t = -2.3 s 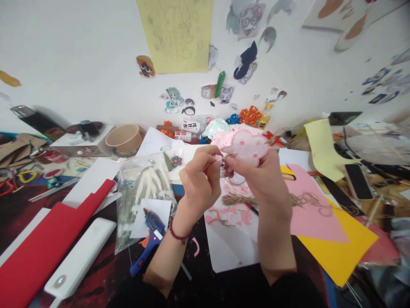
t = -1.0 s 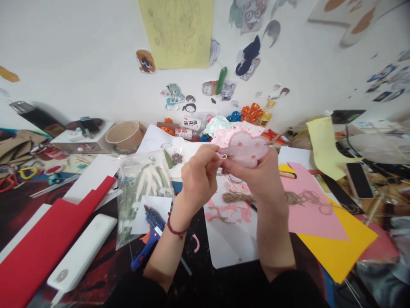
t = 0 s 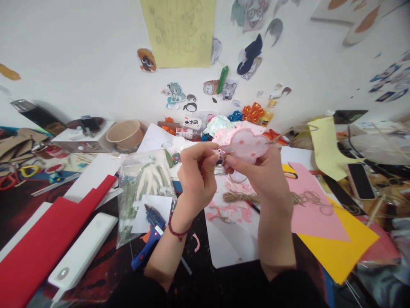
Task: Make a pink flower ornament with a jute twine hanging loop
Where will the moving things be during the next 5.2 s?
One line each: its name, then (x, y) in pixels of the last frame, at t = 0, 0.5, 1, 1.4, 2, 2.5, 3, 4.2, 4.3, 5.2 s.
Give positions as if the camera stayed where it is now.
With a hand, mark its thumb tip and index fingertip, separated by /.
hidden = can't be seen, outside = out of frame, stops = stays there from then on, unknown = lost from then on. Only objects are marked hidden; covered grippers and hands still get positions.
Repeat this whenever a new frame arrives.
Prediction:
pink fabric flower ornament: (246, 145) (251, 148) (227, 194) (218, 208) (216, 207) (215, 206) (213, 209) (210, 209) (210, 208) (207, 210)
white tassel: hidden hidden hidden (179, 240) (180, 239) (180, 239) (181, 238) (195, 231) (195, 231) (173, 243)
left hand: (214, 159)/(212, 149) (221, 157)/(220, 152) (213, 206)/(212, 204) (212, 222)/(210, 224) (212, 221)/(209, 222) (212, 221)/(210, 224) (210, 220)/(209, 222) (202, 223)/(201, 224) stops
right hand: (224, 157)/(227, 158) (228, 161)/(231, 158) (217, 212)/(220, 208) (216, 217)/(217, 214) (216, 213)/(217, 210) (216, 209)/(217, 204) (218, 219)/(220, 218) (211, 231)/(212, 221) (213, 227)/(213, 222) (213, 213)/(213, 208)

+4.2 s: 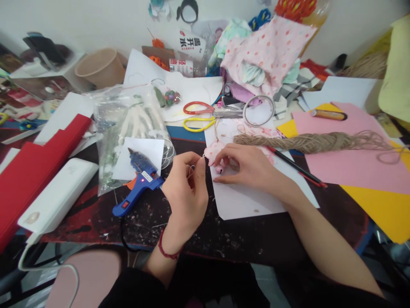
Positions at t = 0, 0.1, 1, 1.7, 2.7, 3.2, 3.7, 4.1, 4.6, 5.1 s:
pink fabric flower ornament: (215, 153) (214, 153) (210, 150) (217, 160) (220, 161) (216, 160) (216, 160) (216, 160) (214, 160) (213, 166)
white tassel: (190, 172) (190, 172) (157, 186) hidden hidden (157, 231) (177, 228) (189, 226) (191, 221) (189, 222)
left hand: (201, 163)/(200, 164) (200, 162)/(199, 163) (196, 163)/(196, 163) (199, 164)/(198, 165) (197, 162)/(197, 165) (179, 207)/(178, 208) unknown
right hand: (215, 178)/(217, 168) (218, 175)/(217, 169) (219, 148)/(219, 145) (223, 174)/(226, 172) (242, 164)/(242, 160) (222, 181)/(224, 180) (246, 177)/(242, 173) (277, 177)/(277, 175) (219, 175)/(215, 171) (220, 181)/(220, 172)

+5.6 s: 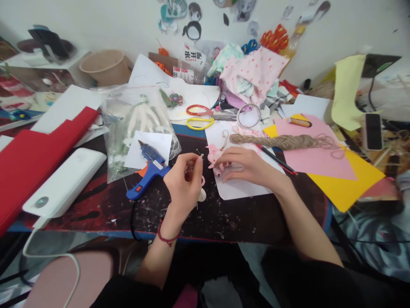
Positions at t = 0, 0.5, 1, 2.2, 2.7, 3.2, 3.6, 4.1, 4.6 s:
white tassel: (202, 195) (203, 195) (204, 194) hidden hidden hidden (182, 193) (179, 201) (187, 186)
right hand: (221, 180)/(218, 168) (223, 161)/(219, 159) (284, 145)/(281, 149) (192, 177)/(182, 172) (185, 178)/(193, 182) (194, 168)/(197, 171) (208, 150)/(210, 150) (220, 145)/(220, 146) (221, 154)/(221, 156)

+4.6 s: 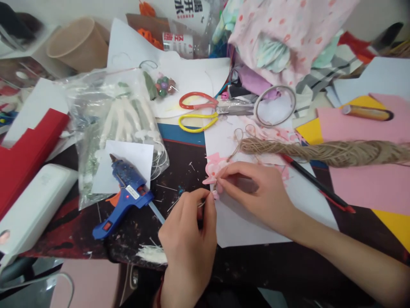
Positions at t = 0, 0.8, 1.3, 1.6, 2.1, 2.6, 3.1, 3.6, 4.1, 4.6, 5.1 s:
white tassel: (153, 254) (149, 263) (152, 259) (158, 251) (156, 248) (157, 255) (156, 257) (159, 257) (157, 257) (153, 261) (154, 261)
left hand: (209, 197)/(212, 199) (206, 212)/(214, 207) (212, 194)/(210, 193) (213, 195)/(214, 195) (212, 194)/(215, 194) (212, 194)/(215, 194) (211, 194)/(214, 195) (214, 192)/(212, 195) (215, 198)/(218, 193) (214, 199)/(219, 193) (215, 198)/(218, 198)
right hand: (220, 182)/(220, 185) (227, 183)/(226, 187) (224, 180)/(223, 187) (225, 180)/(222, 186) (220, 186)/(222, 193) (220, 187)/(222, 193) (220, 191)/(222, 196) (222, 193)/(219, 195) (224, 190)/(224, 196) (221, 195)/(221, 197) (222, 195)/(224, 197)

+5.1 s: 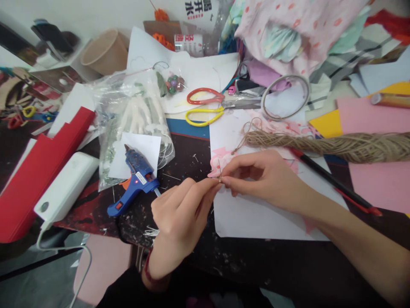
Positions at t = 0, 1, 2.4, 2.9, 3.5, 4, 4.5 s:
pink fabric flower ornament: (220, 162) (220, 163) (220, 175) (233, 178) (218, 176) (221, 171) (222, 164)
white tassel: (152, 232) (153, 229) (146, 251) (152, 246) (150, 243) (148, 240) (196, 192)
left hand: (213, 185)/(216, 185) (211, 184)/(213, 183) (215, 179)/(221, 179) (224, 176)/(224, 176) (209, 178)/(210, 175) (211, 180)/(211, 179) (207, 182)/(210, 183)
right hand: (219, 181)/(222, 184) (220, 173)/(224, 174) (216, 178)/(218, 173) (223, 169)/(226, 165) (204, 148)/(212, 148) (214, 149)/(219, 152) (220, 155)/(222, 162)

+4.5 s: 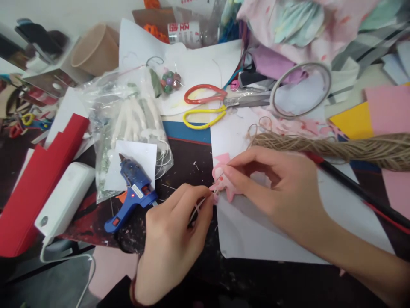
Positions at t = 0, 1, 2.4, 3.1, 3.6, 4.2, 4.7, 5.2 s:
pink fabric flower ornament: (225, 179) (228, 170) (227, 169) (227, 169) (227, 169) stops
left hand: (209, 199)/(213, 200) (218, 193)/(218, 208) (216, 197)/(217, 210) (215, 196)/(216, 211) (216, 197)/(216, 210) (218, 199)/(218, 205) (212, 206)/(216, 194) (211, 197)/(218, 189)
right hand: (223, 170)/(225, 178) (227, 183)/(231, 192) (230, 185)/(230, 195) (231, 186)/(229, 195) (231, 186)/(228, 195) (228, 186)/(225, 194) (225, 188)/(223, 199) (226, 182)/(226, 190)

